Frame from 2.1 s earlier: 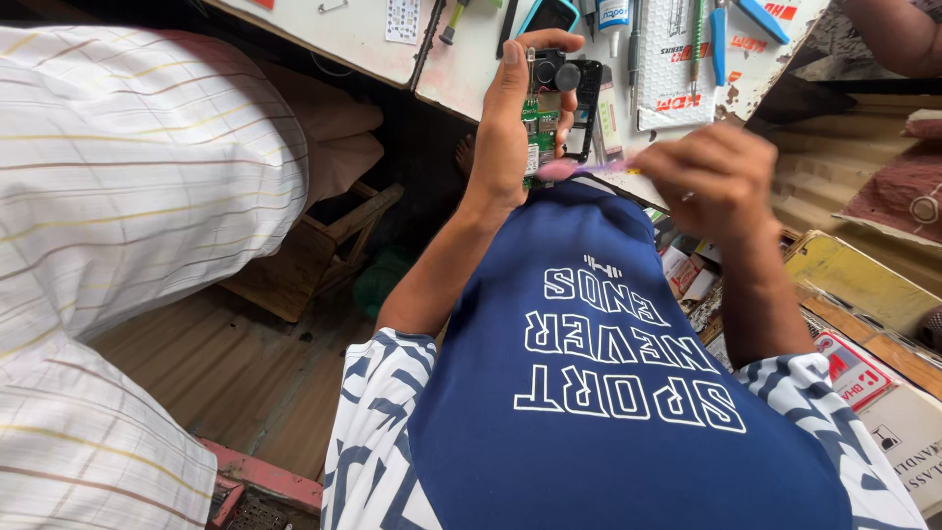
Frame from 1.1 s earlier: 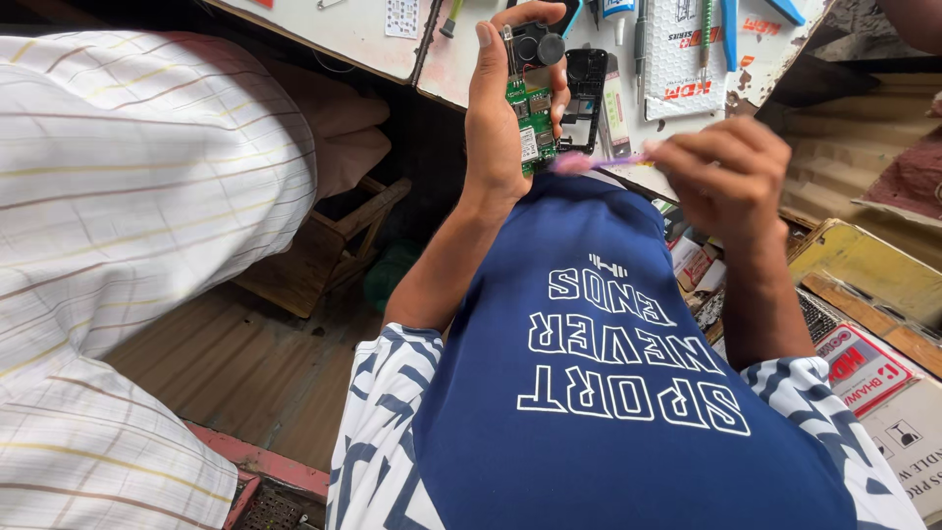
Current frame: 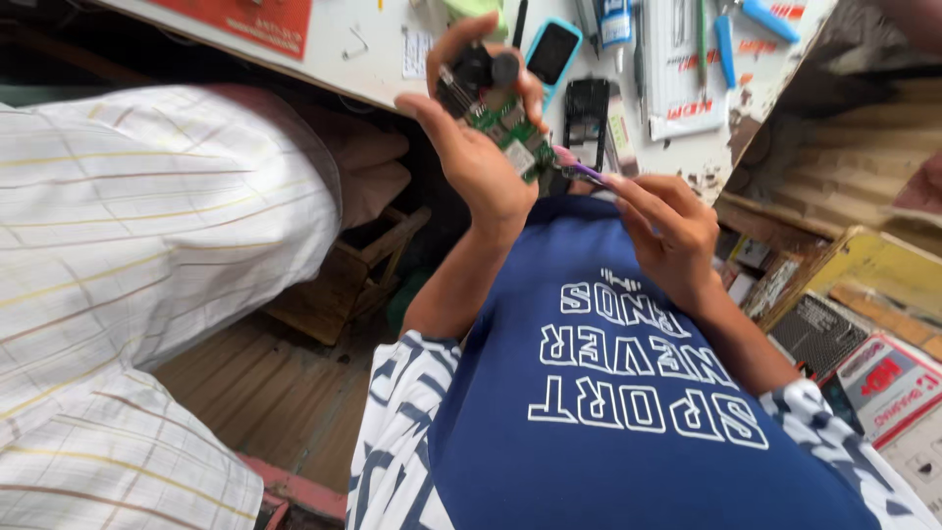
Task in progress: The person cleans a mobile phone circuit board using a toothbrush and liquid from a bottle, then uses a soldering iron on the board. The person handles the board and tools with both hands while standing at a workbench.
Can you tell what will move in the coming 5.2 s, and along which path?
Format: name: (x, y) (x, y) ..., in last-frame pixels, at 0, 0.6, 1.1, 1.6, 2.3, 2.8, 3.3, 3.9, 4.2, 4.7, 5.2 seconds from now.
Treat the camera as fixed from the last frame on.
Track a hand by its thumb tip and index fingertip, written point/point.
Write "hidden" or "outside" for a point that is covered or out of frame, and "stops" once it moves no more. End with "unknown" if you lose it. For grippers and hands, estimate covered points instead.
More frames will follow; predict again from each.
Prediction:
green phone circuit board: (497, 115) (526, 113) (534, 119) (523, 112) (547, 116) (519, 130) (524, 139) (579, 125) (585, 128) (583, 136) (587, 144)
pink and purple toothbrush: (606, 181) (604, 161) (629, 189) (618, 186) (643, 167) (722, 80) (697, 104) stops
small white sticker label: (520, 155) (547, 156) (547, 163) (542, 154) (543, 162) (524, 175) (542, 181) (624, 158) (629, 160) (626, 165) (628, 173)
left hand: (401, 110)/(493, 40) (433, 101)/(526, 40) (442, 91)/(536, 40) (444, 89)/(531, 37) (468, 62)/(569, 41) (427, 93)/(531, 50) (448, 120)/(521, 63) (592, 158)/(518, 78) (596, 161)/(518, 76) (606, 171)/(522, 83) (603, 178)/(518, 91)
right hand: (626, 194)/(619, 173) (633, 192)/(624, 172) (643, 194)/(636, 173) (637, 198)/(628, 175) (666, 183)/(649, 177) (728, 119)/(735, 89) (594, 194)/(621, 138) (636, 187)/(654, 128) (643, 190)/(656, 135) (638, 195)/(651, 142) (641, 201)/(657, 145)

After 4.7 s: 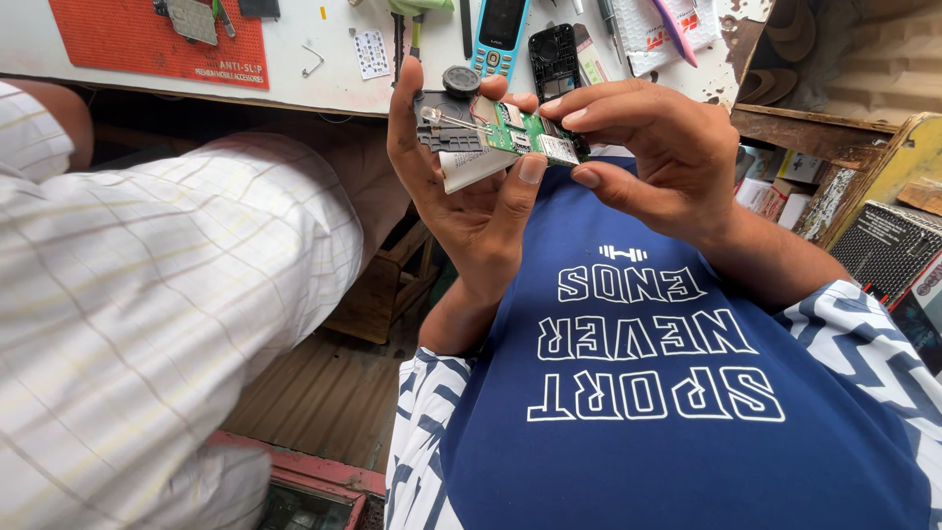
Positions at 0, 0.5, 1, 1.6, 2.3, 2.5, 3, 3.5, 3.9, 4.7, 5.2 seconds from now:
green phone circuit board: (500, 130) (506, 137) (521, 148) (550, 173) (551, 187) (553, 190) (559, 199) (563, 205) (573, 212) (573, 211) (567, 204)
small white sticker label: (556, 147) (562, 155) (582, 143) (590, 144) (587, 157) (585, 156) (587, 156) (593, 154) (603, 157) (612, 151) (606, 141)
left hand: (539, 158)/(417, 94) (536, 167)/(416, 103) (562, 179)/(420, 121) (581, 186)/(494, 179) (590, 199)/(507, 193) (591, 200)/(508, 200) (597, 202)/(518, 213) (606, 205)/(525, 223) (611, 219)/(536, 246) (608, 232)/(545, 263) (603, 229)/(536, 260)
right hand: (581, 174)/(577, 114) (585, 181)/(582, 118) (597, 164)/(614, 134) (589, 160)/(601, 149) (579, 170)/(611, 149) (583, 164)/(612, 146) (595, 154)/(620, 140) (609, 153)/(627, 135) (618, 150)/(633, 131) (636, 138)/(645, 128) (637, 127)/(644, 116)

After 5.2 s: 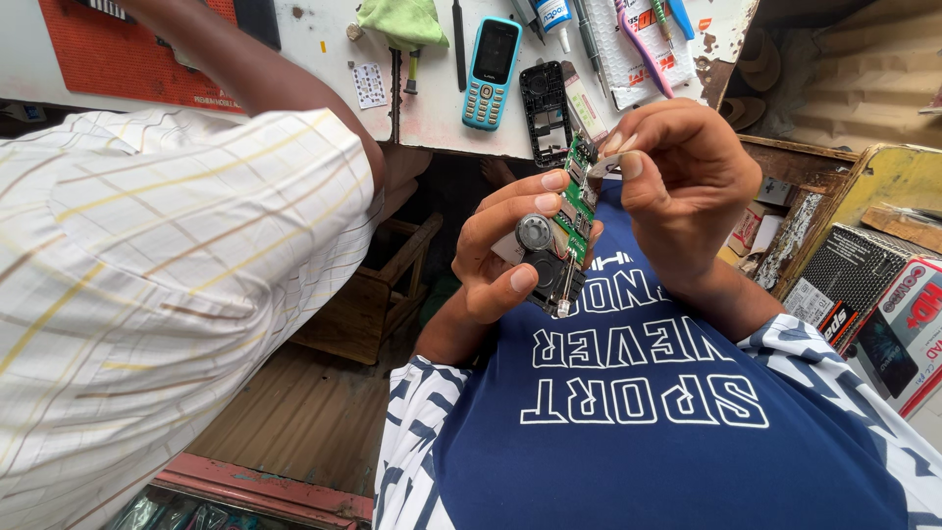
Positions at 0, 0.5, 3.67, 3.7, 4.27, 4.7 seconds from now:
green phone circuit board: (567, 221) (556, 215) (444, 172) (443, 174) (427, 293) (449, 220)
left hand: (600, 244)/(540, 269) (582, 243)/(528, 252) (470, 187)/(372, 155) (467, 187)/(368, 156) (472, 313)/(335, 294) (474, 245)/(368, 186)
right hand: (629, 152)/(636, 143) (617, 137)/(623, 137) outside outside outside outside

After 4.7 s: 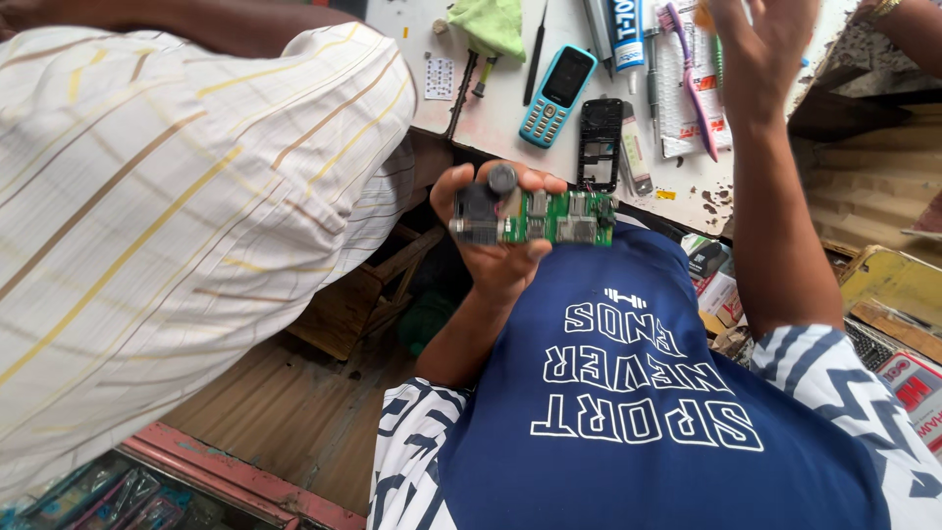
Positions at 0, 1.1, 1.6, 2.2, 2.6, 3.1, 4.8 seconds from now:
green phone circuit board: (533, 216) (554, 188) (554, 186) (565, 189) (570, 192) (575, 197) (543, 186)
orange bottle with black nozzle: (705, 15) (749, 245) (746, 242) (736, 241) (734, 242) (734, 235) hidden
left hand: (549, 245)/(467, 168) (572, 218)/(493, 141) (573, 214)/(493, 143) (585, 216)/(511, 149) (590, 219)/(518, 153) (598, 227)/(524, 163) (564, 207)/(489, 159)
right hand: (712, 0)/outside (727, 273)/(766, 225) (729, 269)/(764, 222) (716, 270)/(754, 222) (713, 275)/(750, 220) (717, 265)/(755, 212) (725, 61)/(746, 44)

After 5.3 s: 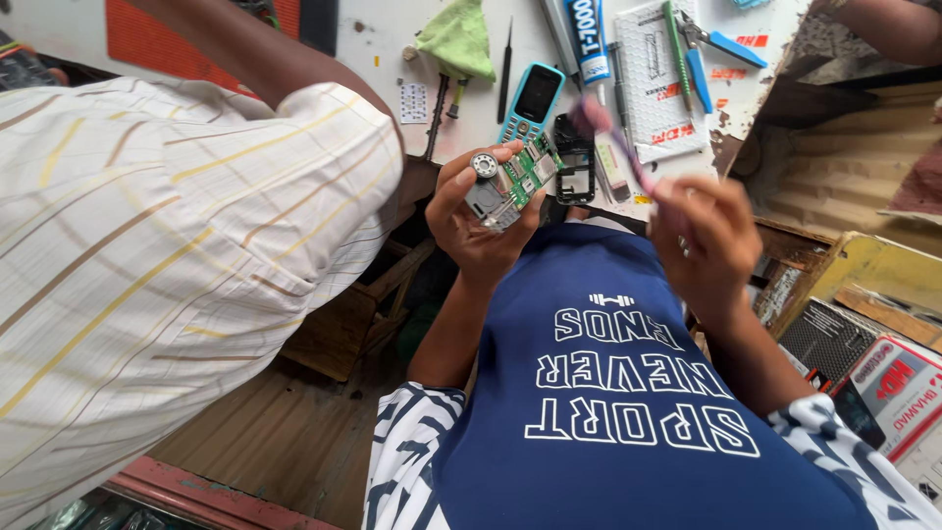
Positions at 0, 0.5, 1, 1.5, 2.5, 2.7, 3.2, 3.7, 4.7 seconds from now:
green phone circuit board: (512, 180) (502, 183) (496, 170) (512, 171) (533, 192) (515, 186) (516, 182) (513, 172) (506, 163)
pink and purple toothbrush: (636, 169) (597, 220) (635, 197) (614, 217) (647, 193) (681, 186) (650, 220) (639, 199) (612, 202)
left hand: (543, 194)/(468, 173) (537, 187)/(461, 178) (527, 189)/(443, 166) (536, 191)/(453, 150) (548, 221)/(489, 154) (532, 211)/(464, 153) (540, 202)/(471, 148) (535, 195)/(468, 140) (529, 186)/(460, 130)
right hand: (657, 211)/(665, 190) (626, 248)/(621, 225) (649, 238)/(651, 220) (634, 240)/(636, 224) (684, 209)/(678, 193) (704, 204)/(703, 190) (662, 237)/(661, 216) (661, 231)/(661, 215) (642, 223)/(641, 210)

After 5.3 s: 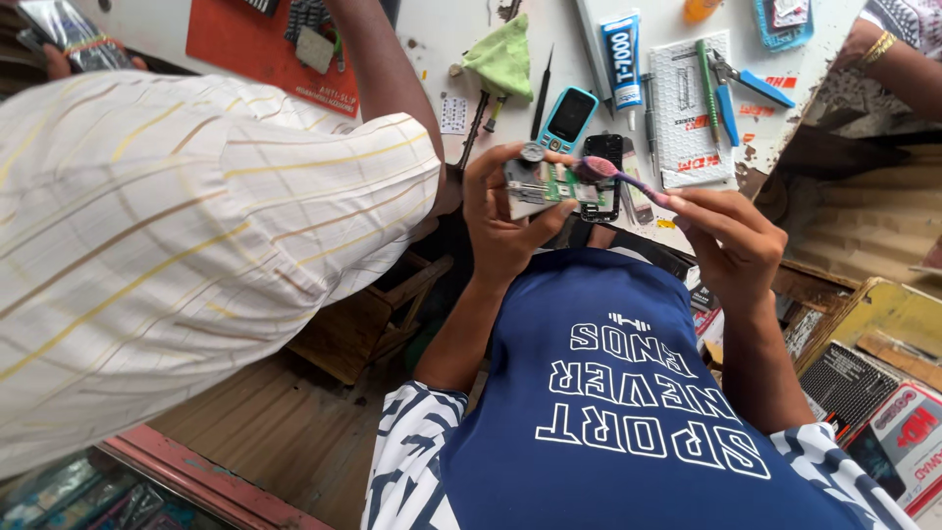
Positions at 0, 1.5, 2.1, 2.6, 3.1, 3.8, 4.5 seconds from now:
green phone circuit board: (551, 183) (574, 175) (570, 186) (570, 187) (562, 181) (561, 174) (563, 186)
pink and purple toothbrush: (655, 194) (648, 222) (642, 229) (636, 216) (644, 232) (634, 226) (642, 220)
left hand: (570, 204)/(518, 144) (600, 194)/(556, 150) (603, 194)/(566, 157) (599, 194)/(560, 154) (591, 192)/(547, 156) (580, 191)/(524, 152) (587, 209)/(532, 156)
right hand: (675, 221)/(673, 206) (661, 257)/(662, 236) (651, 265)/(653, 239) (650, 261)/(650, 237) (657, 259)/(651, 237) (658, 261)/(656, 242) (669, 253)/(667, 232)

